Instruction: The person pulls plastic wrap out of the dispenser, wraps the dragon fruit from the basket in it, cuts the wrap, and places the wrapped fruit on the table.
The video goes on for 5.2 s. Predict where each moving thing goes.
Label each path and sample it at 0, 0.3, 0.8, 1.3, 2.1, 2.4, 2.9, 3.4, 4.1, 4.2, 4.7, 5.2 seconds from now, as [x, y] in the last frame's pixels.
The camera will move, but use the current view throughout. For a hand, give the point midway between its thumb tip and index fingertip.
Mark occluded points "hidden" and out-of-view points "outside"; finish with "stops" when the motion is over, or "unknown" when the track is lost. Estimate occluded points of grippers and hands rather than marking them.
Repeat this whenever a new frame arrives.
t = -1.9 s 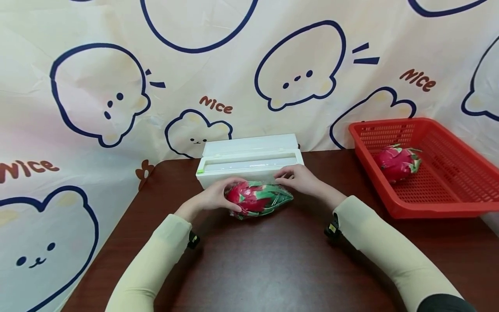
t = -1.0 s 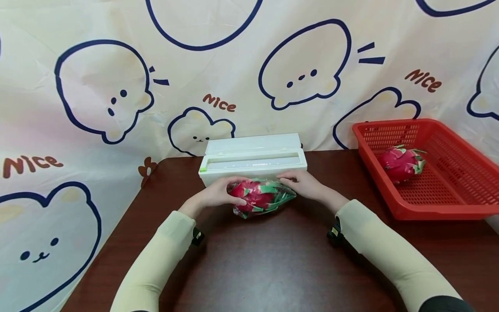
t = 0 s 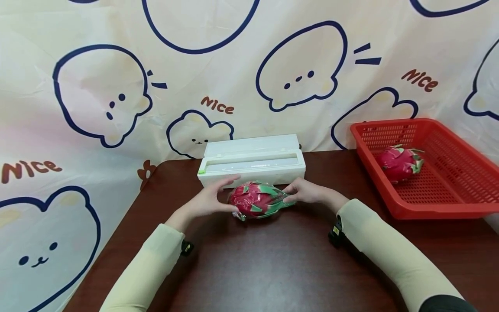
plastic-wrapped dragon fruit: [260, 199] [259, 199] [257, 195] [258, 195] [256, 195] [256, 196] [256, 195] [258, 196] [262, 195] [263, 195] [255, 197] [225, 195]
left hand: [236, 192] [240, 196] [240, 192] [240, 191] [238, 194] [239, 196] [240, 194] [236, 190] [247, 192] [248, 193] [240, 194] [210, 195]
right hand: [276, 202] [277, 201] [286, 197] [287, 199] [265, 192] [265, 193] [266, 193] [277, 187] [292, 190] [294, 190] [294, 182] [277, 180]

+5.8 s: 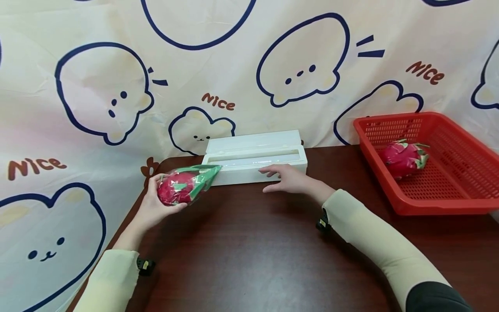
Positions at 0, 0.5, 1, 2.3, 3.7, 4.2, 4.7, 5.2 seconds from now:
plastic-wrapped dragon fruit: [184, 185] [165, 183] [161, 192] [163, 193] [153, 196] stops
left hand: [170, 188] [151, 187] [147, 195] [155, 181] [216, 165] [216, 165] [215, 162] [213, 160]
right hand: [256, 180] [245, 188] [243, 190] [274, 174] [288, 161] [282, 159] [283, 155] [286, 154]

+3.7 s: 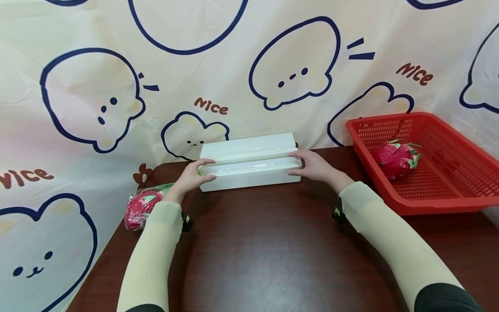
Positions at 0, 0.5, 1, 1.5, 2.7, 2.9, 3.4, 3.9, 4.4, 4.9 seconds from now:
clear plastic wrap sheet: [251, 164] [250, 163] [250, 161] [249, 160] [246, 153] [245, 151] [244, 148] [242, 144] [241, 140] [240, 135]
left hand: [210, 170] [210, 170] [209, 167] [207, 165] [200, 149] [197, 146] [193, 139] [188, 129] [183, 118] [177, 106]
right hand: [283, 164] [277, 162] [278, 158] [280, 157] [278, 139] [279, 136] [279, 127] [278, 116] [278, 106] [279, 94]

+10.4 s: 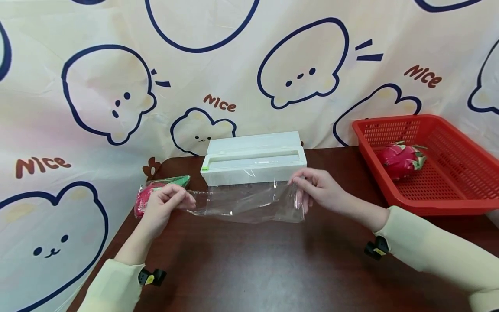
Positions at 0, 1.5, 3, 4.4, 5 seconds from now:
clear plastic wrap sheet: [248, 195] [254, 223] stops
left hand: [182, 194] [200, 266] [203, 229] [214, 213] [214, 214]
right hand: [286, 185] [296, 257] [299, 266] [313, 221] [345, 175]

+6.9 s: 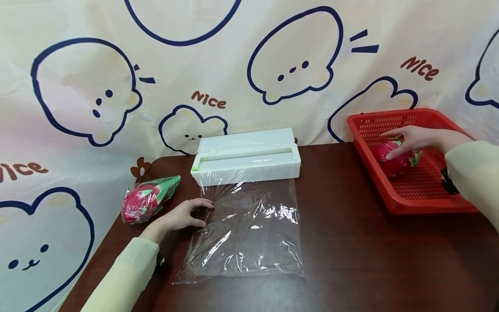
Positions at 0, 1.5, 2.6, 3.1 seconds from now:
unwrapped dragon fruit: [398, 157] [402, 158] [404, 144] [410, 117]
right hand: [378, 146] [383, 153] [389, 140] [397, 112]

